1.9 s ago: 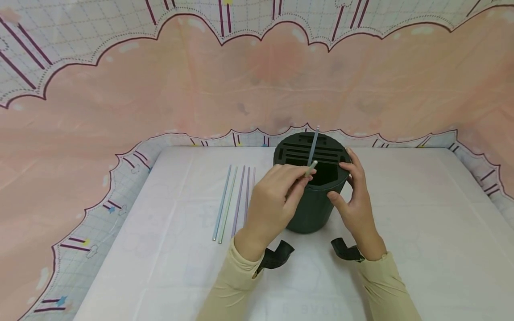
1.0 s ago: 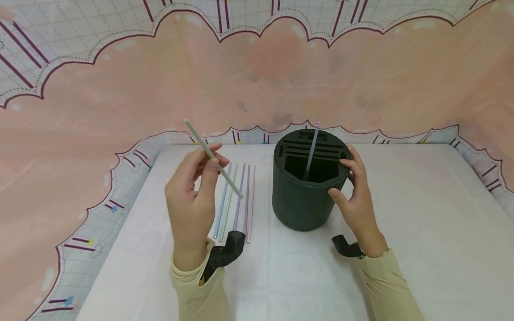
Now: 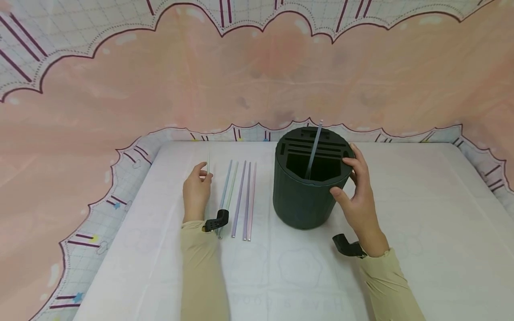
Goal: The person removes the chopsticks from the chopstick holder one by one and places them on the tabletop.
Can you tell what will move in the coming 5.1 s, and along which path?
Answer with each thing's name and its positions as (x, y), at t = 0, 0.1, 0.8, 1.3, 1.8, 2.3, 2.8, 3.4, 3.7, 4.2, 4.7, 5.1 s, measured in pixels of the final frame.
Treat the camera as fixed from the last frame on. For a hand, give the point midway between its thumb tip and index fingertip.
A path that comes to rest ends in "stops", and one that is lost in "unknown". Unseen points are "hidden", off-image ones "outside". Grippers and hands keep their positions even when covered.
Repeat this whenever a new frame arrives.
light green chopstick: (209, 185) (213, 186) hidden hidden (213, 201) stops
light blue chopstick: (314, 152) (314, 152) (314, 152) (314, 152) (314, 152) (317, 170) (295, 158) (224, 155) (217, 159) (237, 161) (202, 183) (197, 185)
left hand: (203, 168) (205, 171) (226, 169) (255, 157) (305, 160) (313, 174) (299, 161) (217, 145) (214, 149) (234, 150) (199, 157) (190, 168)

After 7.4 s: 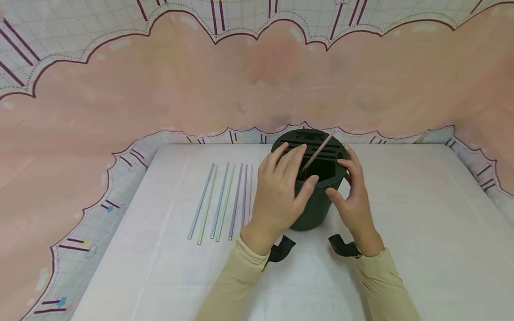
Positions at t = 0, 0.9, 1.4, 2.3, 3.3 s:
pink chopstick: (316, 154) (283, 180) (189, 173) (204, 176) hidden
left hand: (306, 163) (285, 188) (187, 169) (201, 154) unknown
right hand: (326, 173) (318, 190) (315, 184) (315, 179) unknown

